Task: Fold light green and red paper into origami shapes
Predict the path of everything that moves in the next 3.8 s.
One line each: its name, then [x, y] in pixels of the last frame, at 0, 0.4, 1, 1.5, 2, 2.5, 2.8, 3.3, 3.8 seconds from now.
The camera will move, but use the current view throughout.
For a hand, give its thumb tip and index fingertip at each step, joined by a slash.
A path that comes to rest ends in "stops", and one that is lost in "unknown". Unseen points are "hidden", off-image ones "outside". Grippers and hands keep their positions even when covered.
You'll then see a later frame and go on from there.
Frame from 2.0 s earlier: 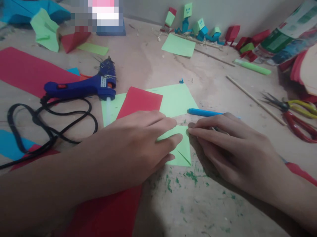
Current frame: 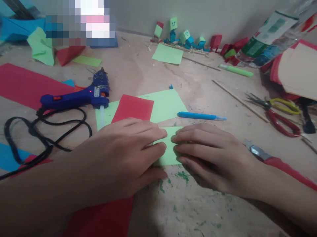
light green folded origami paper: [169, 145] [170, 146] [171, 142] [172, 135] [171, 137] [174, 135] [175, 133] [176, 128] [175, 129]
left hand: [166, 164]/[161, 153] [164, 161]/[159, 157] [164, 159]/[157, 158] [164, 140]/[159, 147] [173, 148]/[165, 139] [166, 148]/[173, 141] [165, 144]/[166, 146] [171, 139]/[169, 146] [168, 135]/[168, 142]
right hand: [182, 159]/[173, 156] [178, 175]/[172, 154] [185, 157]/[176, 153] [186, 140]/[177, 140] [184, 148]/[177, 149] [184, 147]/[178, 147] [190, 143]/[181, 143] [190, 140]/[186, 137] [187, 141]/[183, 136]

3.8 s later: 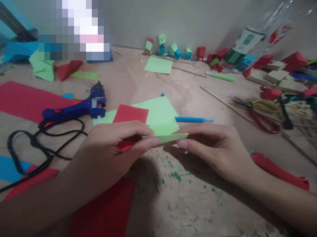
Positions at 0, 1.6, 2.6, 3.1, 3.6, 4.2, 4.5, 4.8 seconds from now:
light green folded origami paper: [164, 132] [169, 147] [172, 148] [176, 143] [170, 164] [166, 144] [165, 166] [151, 141]
left hand: [158, 138]/[158, 144] [163, 149]/[165, 149] [160, 145]/[158, 159] [163, 153]/[143, 172] [165, 146]/[164, 163] [159, 134]/[160, 154] [164, 143]/[162, 157] [147, 122]/[146, 135]
right hand: [175, 142]/[171, 138] [174, 144]/[176, 151] [171, 156]/[171, 161] [175, 145]/[186, 163] [165, 161]/[173, 178] [168, 153]/[170, 171] [166, 170]/[175, 189] [174, 151]/[181, 176]

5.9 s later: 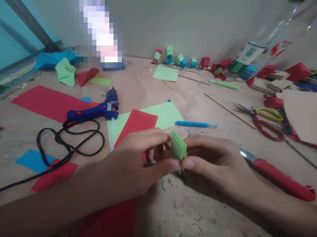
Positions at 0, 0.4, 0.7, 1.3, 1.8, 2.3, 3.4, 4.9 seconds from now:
light green folded origami paper: [178, 147] [175, 143] [176, 143] [175, 142] [173, 158] [175, 149] [177, 153] [185, 160]
left hand: [181, 164]/[173, 162] [172, 146]/[175, 156] [170, 140]/[175, 137] [174, 144]/[175, 135] [177, 151]/[171, 149] unknown
right hand: [176, 161]/[176, 156] [181, 150]/[185, 152] [183, 146]/[180, 148] [181, 147]/[187, 155] [180, 153]/[176, 156] [188, 141]/[176, 139] [177, 157]/[177, 160] [178, 159]/[180, 159]

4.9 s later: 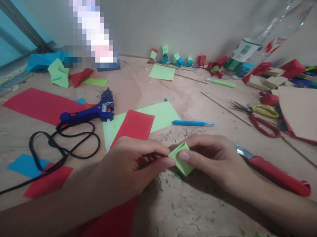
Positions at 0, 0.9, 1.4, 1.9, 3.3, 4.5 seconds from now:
light green folded origami paper: [181, 159] [180, 160] [178, 162] [178, 162] [177, 164] [179, 174]
left hand: [172, 160]/[171, 166] [169, 151]/[173, 151] [171, 155]/[173, 156] [171, 155]/[176, 158] [171, 155]/[177, 162] [168, 156]/[163, 177]
right hand: [174, 159]/[176, 159] [177, 157]/[170, 161] [174, 158]/[168, 167] [173, 157]/[166, 165] [173, 158]/[174, 172] [176, 155]/[174, 169]

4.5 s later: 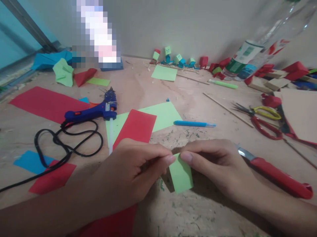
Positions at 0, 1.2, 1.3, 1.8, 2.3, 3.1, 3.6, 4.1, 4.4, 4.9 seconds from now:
light green folded origami paper: [181, 173] [178, 167] [177, 166] [178, 151] [183, 148] [181, 147] [179, 146] [178, 154] [185, 153] [183, 156]
left hand: [170, 156]/[165, 177] [176, 149]/[168, 162] [176, 148]/[168, 162] [172, 137]/[165, 155] [173, 141]/[166, 156] [170, 153]/[178, 136] [176, 163]/[186, 132] [174, 169]/[184, 138] [183, 174]/[197, 136] [183, 163]/[190, 163]
right hand: [178, 155]/[176, 168] [178, 166]/[181, 186] [179, 163]/[178, 181] [182, 149]/[182, 171] [191, 142]/[184, 158] [186, 144]/[186, 165] [186, 144]/[181, 163] [180, 171]/[176, 172] [184, 176]/[176, 169] [184, 156]/[185, 165]

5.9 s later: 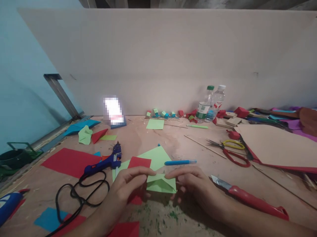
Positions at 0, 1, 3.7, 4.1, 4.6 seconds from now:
light green folded origami paper: [161, 183] [162, 187] [164, 183] [166, 180] [166, 189]
left hand: [152, 174]/[156, 177] [161, 192]/[163, 185] unknown
right hand: [173, 175]/[166, 177] [163, 192]/[160, 191] [164, 177]/[165, 184] [167, 176]/[165, 185] [164, 190]/[160, 188]

